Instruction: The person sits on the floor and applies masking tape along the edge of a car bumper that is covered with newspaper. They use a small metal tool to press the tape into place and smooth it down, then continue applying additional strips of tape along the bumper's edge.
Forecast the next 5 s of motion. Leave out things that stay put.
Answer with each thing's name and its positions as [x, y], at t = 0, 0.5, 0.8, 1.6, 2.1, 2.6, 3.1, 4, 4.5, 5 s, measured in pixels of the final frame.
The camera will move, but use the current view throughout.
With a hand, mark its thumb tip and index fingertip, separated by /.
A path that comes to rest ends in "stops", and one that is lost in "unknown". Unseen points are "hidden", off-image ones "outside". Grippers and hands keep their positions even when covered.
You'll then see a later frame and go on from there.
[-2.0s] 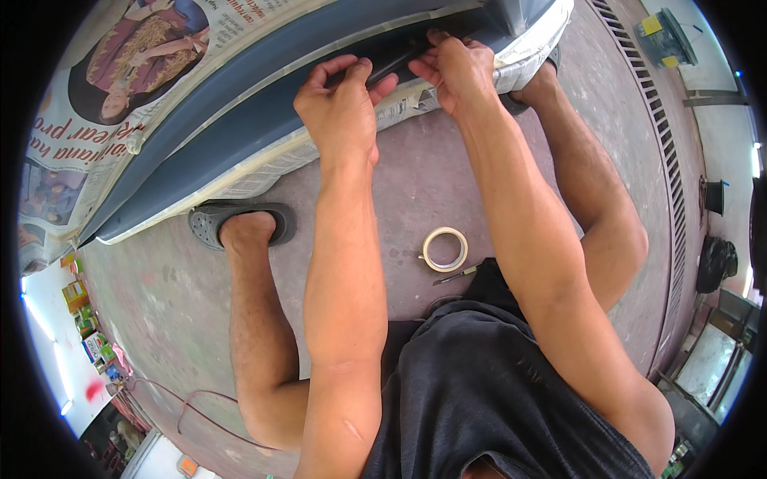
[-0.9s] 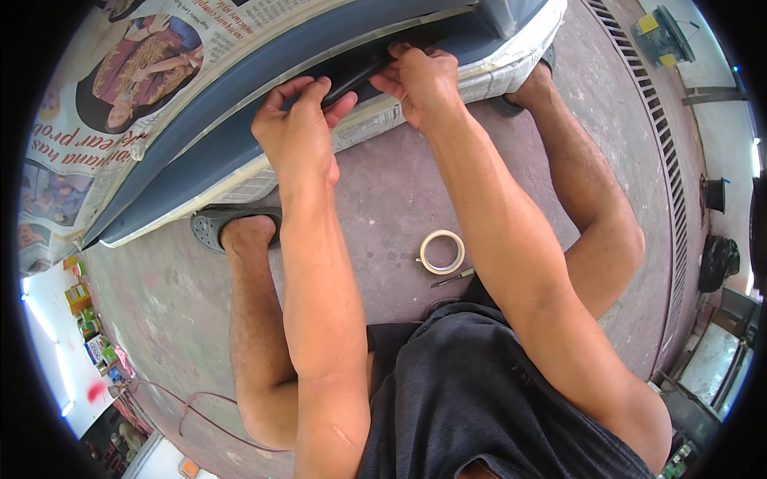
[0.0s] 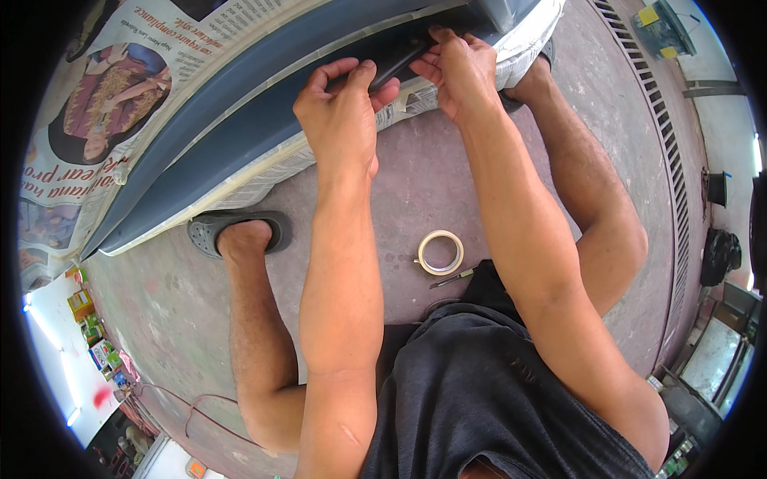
black-handled putty knife: [407, 53] [392, 61] [389, 64] [481, 177] stops
left hand: [371, 64]/[363, 65] [354, 72]/[343, 73] [347, 79]/[336, 79] [454, 62]/[435, 32] [440, 44]/[420, 17] [435, 38]/[417, 15] [433, 39]/[416, 14] [416, 71]/[386, 47] [224, 237]/[231, 242] [249, 238]/[228, 254]
right hand: [432, 27]/[431, 34] [415, 31]/[417, 40] [408, 33]/[407, 42] [477, 159]/[477, 167] [491, 162]/[500, 160] [475, 41]/[470, 21] [477, 37]/[467, 11] [468, 41]/[461, 19] [520, 140]/[518, 132] [468, 271]/[466, 266]

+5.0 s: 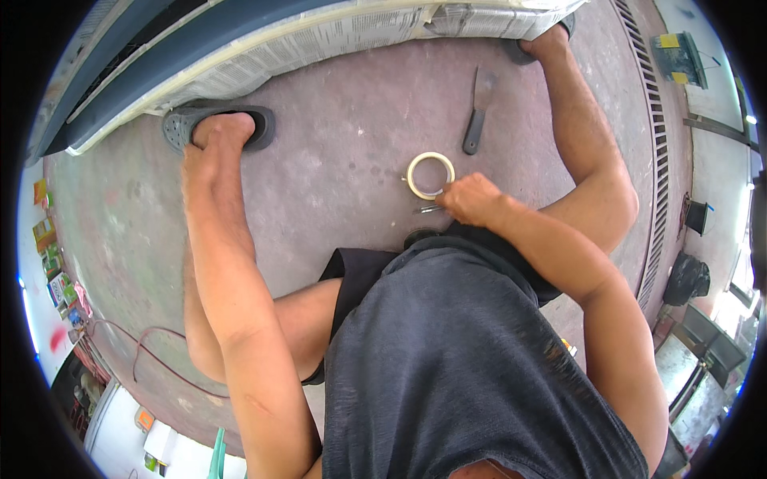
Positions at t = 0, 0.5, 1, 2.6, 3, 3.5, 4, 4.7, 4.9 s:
slim metal utility knife: [439, 207] [438, 211] [446, 89] outside outside outside outside stops
left hand: [230, 124]/[200, 149] [212, 127]/[188, 149] [376, 72]/[385, 66] [192, 142]/[178, 152] [209, 139]/[183, 152] stops
right hand: [453, 207]/[450, 202] [450, 217]/[449, 210] [447, 102]/[438, 95] [502, 9]/[496, 2] outside outside stops

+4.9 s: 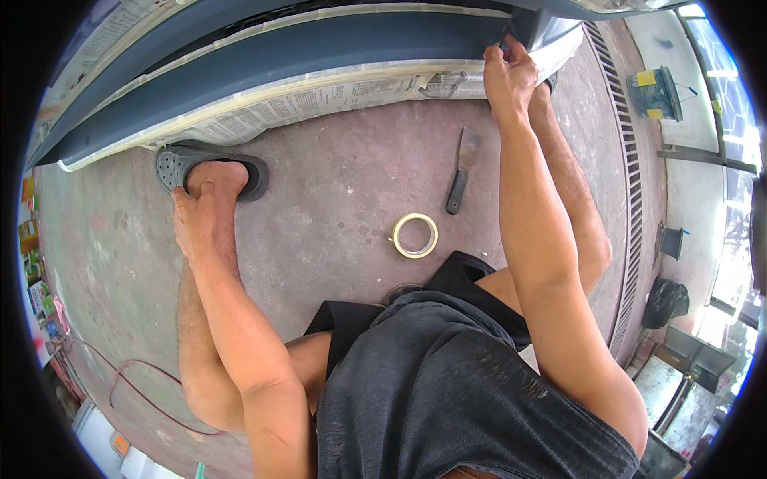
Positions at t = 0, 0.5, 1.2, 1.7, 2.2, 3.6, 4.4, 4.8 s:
slim metal utility knife: [503, 41] [500, 72] [503, 51] [503, 48] [506, 26] stops
right hand: [490, 49]/[503, 41] [504, 68]/[505, 51] [504, 43]/[506, 36] [505, 40]/[506, 34] [497, 29]/[504, 23] [504, 35]/[507, 31] stops

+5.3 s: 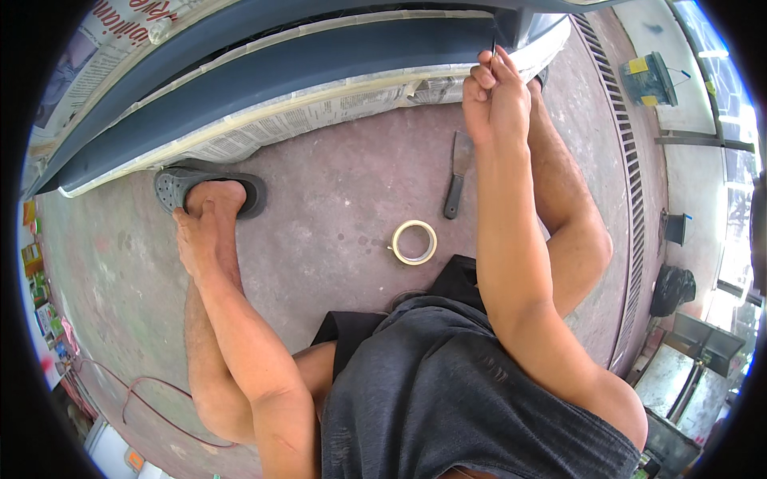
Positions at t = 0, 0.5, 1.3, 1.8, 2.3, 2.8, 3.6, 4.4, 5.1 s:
slim metal utility knife: [493, 53] [447, 147] [461, 162] [398, 172] [498, 41] [497, 37] [505, 67] [374, 192] [379, 197]
left hand: [207, 201]/[176, 209] [268, 151]/[259, 142] [354, 184]/[344, 182] [382, 170]/[378, 162] [323, 162]/[328, 158] unknown
right hand: [496, 60]/[494, 45] [449, 164]/[443, 140] [460, 177]/[456, 154] [402, 187]/[403, 165] [488, 70]/[497, 44] [487, 65]/[498, 40] [499, 84]/[507, 60] [378, 210]/[379, 197] [387, 211]/[380, 203]

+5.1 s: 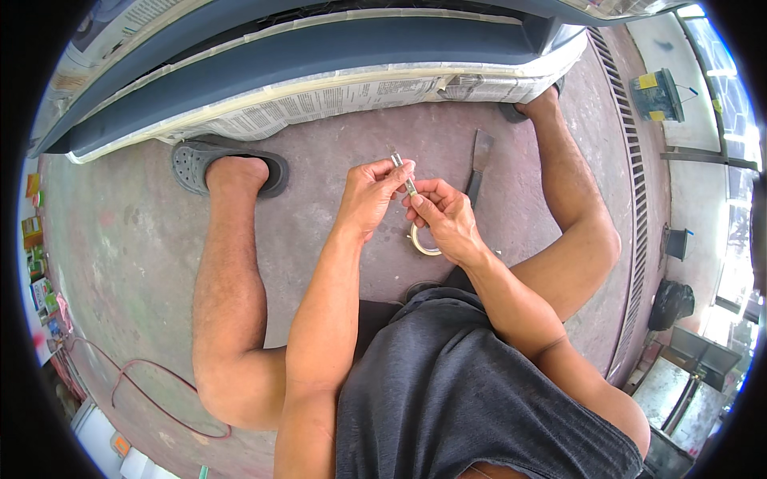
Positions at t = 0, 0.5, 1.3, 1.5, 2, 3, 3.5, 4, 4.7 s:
slim metal utility knife: [407, 182] [408, 183] [520, 59] [520, 56] [523, 50] [528, 65] [527, 50] stops
left hand: [412, 166]/[415, 169] [412, 162]/[413, 171] [219, 166]/[207, 170] [223, 163]/[209, 170] [228, 164]/[211, 167] stops
right hand: [414, 196]/[406, 189] [415, 198]/[406, 188] [512, 66]/[522, 60] [513, 65]/[524, 60] [515, 59]/[525, 56] [531, 80]/[531, 65] [525, 55]/[523, 53] [527, 52]/[523, 50] [527, 50]/[523, 46]

